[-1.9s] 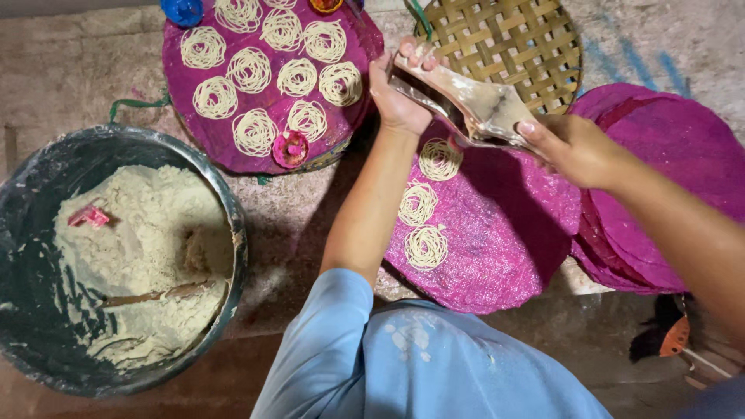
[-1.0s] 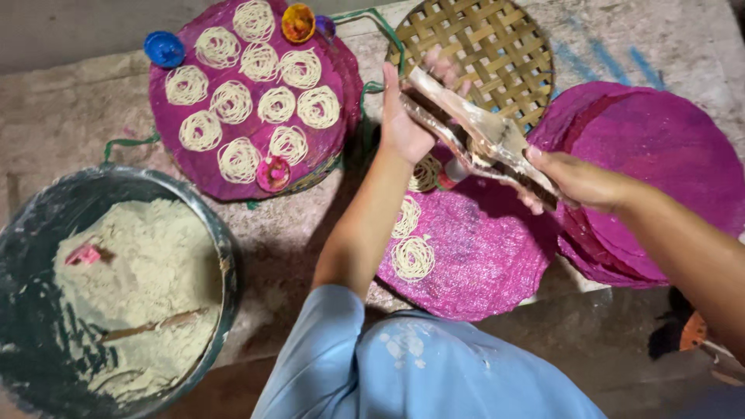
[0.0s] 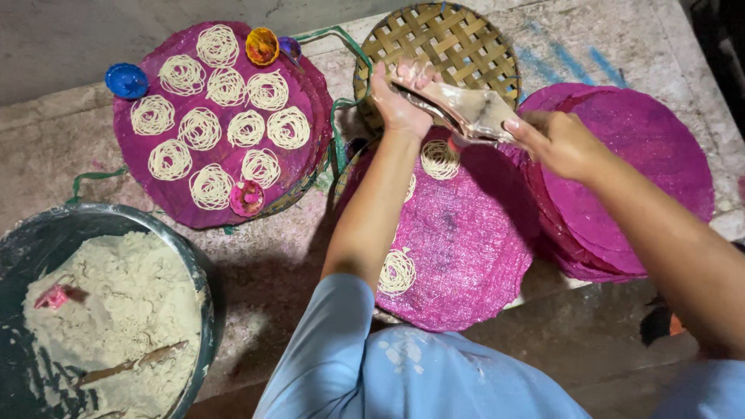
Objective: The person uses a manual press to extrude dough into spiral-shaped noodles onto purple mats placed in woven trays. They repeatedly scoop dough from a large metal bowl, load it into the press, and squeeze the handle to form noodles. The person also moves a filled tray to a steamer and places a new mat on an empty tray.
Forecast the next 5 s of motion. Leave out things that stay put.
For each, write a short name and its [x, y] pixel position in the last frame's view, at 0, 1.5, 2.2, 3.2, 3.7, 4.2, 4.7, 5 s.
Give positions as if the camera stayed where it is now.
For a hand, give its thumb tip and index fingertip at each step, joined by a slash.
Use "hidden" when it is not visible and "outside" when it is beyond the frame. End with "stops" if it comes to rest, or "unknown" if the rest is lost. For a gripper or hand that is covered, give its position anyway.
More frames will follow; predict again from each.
wooden noodle press: [468, 113] outside outside [8, 410] [38, 394] [55, 375] [53, 368] outside
wooden dough spatula: [134, 363] [134, 363] [126, 362] [194, 320] [87, 342] outside outside outside
left hand: [372, 54]/[397, 73] outside outside/[44, 415] [45, 394]/[1, 408] [86, 379]/[8, 368] [93, 377]/[67, 360] [89, 366]/[42, 362] [47, 356]/outside
right hand: [511, 123]/[520, 122] outside/[505, 395] [152, 324]/[143, 310] [212, 308]/[198, 305] [102, 313]/[130, 295] [87, 366]/[67, 359] [70, 392]/[32, 387] [59, 343]/[16, 342]

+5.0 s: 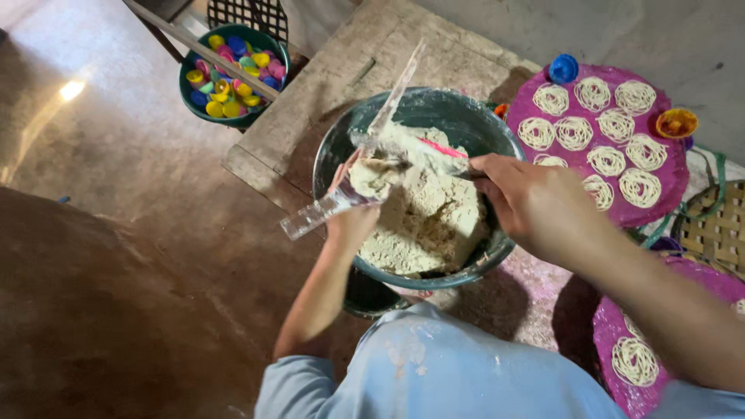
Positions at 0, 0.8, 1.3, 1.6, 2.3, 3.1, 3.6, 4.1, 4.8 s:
wooden noodle press: [370, 169] [375, 153] [402, 199] [401, 190] [359, 149] [730, 406] outside outside outside
wooden dough spatula: [448, 170] [442, 199] [431, 215] [434, 198] [413, 206] [438, 275] stops
left hand: [394, 182]/[389, 155] [392, 167]/[376, 132] [407, 224]/[408, 191] [417, 210]/[416, 183] [362, 168]/[355, 141] [607, 385]/[624, 345] outside outside outside
right hand: [487, 194]/[472, 172] [476, 215]/[467, 201] [481, 228]/[464, 212] [489, 205]/[474, 198] [431, 219]/[426, 205] outside outside outside outside

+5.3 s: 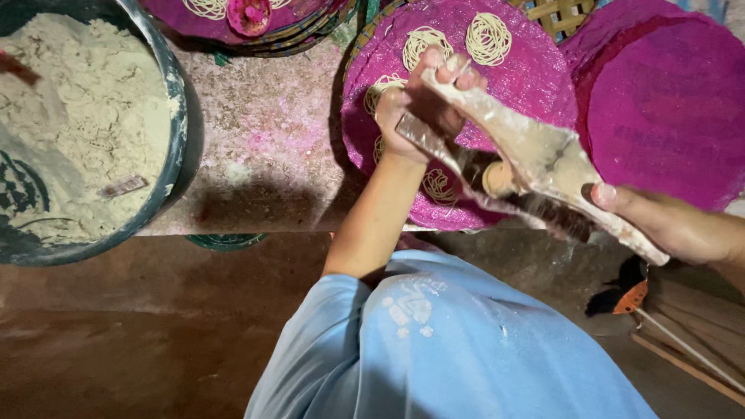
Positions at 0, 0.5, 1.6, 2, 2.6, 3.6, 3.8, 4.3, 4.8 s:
wooden noodle press: [526, 165] [521, 152] [507, 149] [490, 99] [507, 81] [524, 93] [558, 68] [551, 44] [557, 40]
left hand: [395, 88]/[422, 60] [385, 73]/[424, 53] [399, 71]/outside [385, 4]/outside outside outside outside outside outside
right hand: [593, 192]/[580, 221] [590, 181]/[567, 199] [570, 172]/[530, 196] [548, 127]/[524, 155] [560, 116]/[548, 152] [589, 123]/[538, 154] [608, 99]/[564, 141] [596, 80]/[578, 120] [601, 80]/[584, 114]

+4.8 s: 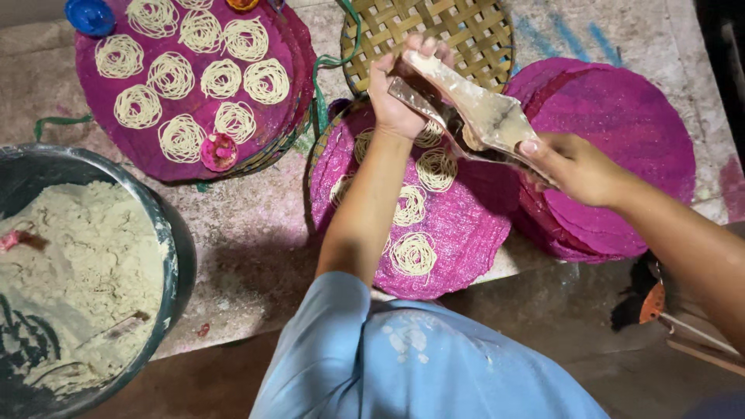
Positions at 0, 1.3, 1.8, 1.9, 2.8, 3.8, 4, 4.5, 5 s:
wooden noodle press: [483, 122] [487, 220] [492, 211] [495, 196] [501, 200] [512, 156] [514, 146] [551, 126] [565, 134]
left hand: [391, 59]/[414, 57] [397, 143]/[418, 160] [394, 140]/[417, 156] [400, 134]/[425, 148] [415, 117]/[449, 123] [410, 88]/[430, 109] [435, 93]/[474, 82] [476, 167]/[468, 126] [192, 370]/[176, 356]
right hand: [530, 146]/[528, 169] [531, 239]/[533, 266] [537, 230]/[547, 255] [542, 220]/[546, 230] [551, 214]/[536, 238] [558, 173]/[558, 179] [557, 168]/[556, 181] [589, 159]/[568, 173] [590, 193]/[543, 192]

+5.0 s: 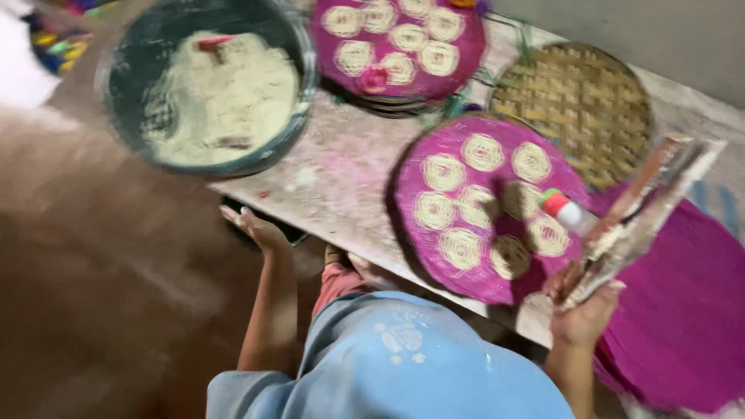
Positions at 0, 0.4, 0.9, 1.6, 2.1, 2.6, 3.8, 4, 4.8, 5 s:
wooden noodle press: [629, 227] [512, 123] [154, 150] [136, 116] [133, 68] [121, 65] [167, 85] [157, 72] [132, 32] [174, 61]
wooden dough spatula: [233, 142] [233, 142] hidden hidden [251, 137] [239, 89] [188, 96] [191, 64] [206, 82] [218, 64]
left hand: [226, 207]/[218, 197] [171, 169]/[220, 139] [154, 139]/[164, 96] [84, 115]/[121, 97] [159, 97]/[152, 84] [146, 82]/[130, 69] [193, 108]/[181, 69] [179, 92]/[161, 61] [162, 54]/[115, 1] [183, 70]/[148, 21]
right hand: [622, 287]/[579, 270] [521, 169]/[490, 176] [233, 156]/[227, 113] [250, 91]/[248, 83] [245, 136]/[251, 111] [228, 70]/[222, 65] [205, 93]/[189, 81] [211, 56]/[204, 47] [214, 93]/[208, 75] [206, 60]/[227, 59]

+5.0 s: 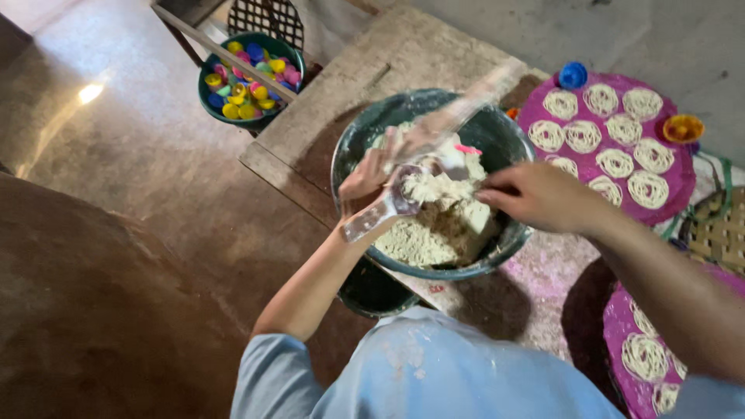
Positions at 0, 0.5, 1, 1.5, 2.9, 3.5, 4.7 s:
wooden noodle press: [407, 175] [385, 191] [370, 170] [341, 123] outside outside outside
wooden dough spatula: [463, 192] [446, 202] [447, 193] [418, 219] [485, 280] stops
woven tray with purple mat: [673, 343] [673, 343] [673, 343] [673, 343] [673, 343] [667, 360] [719, 367]
left hand: [411, 182]/[398, 138] [401, 212]/[404, 185] [384, 188]/[372, 146] [354, 148]/[313, 108] outside [591, 300]/[612, 274] outside
right hand: [474, 198]/[476, 191] [517, 204]/[496, 190] [490, 211]/[478, 194] [445, 238]/[438, 228] outside outside outside

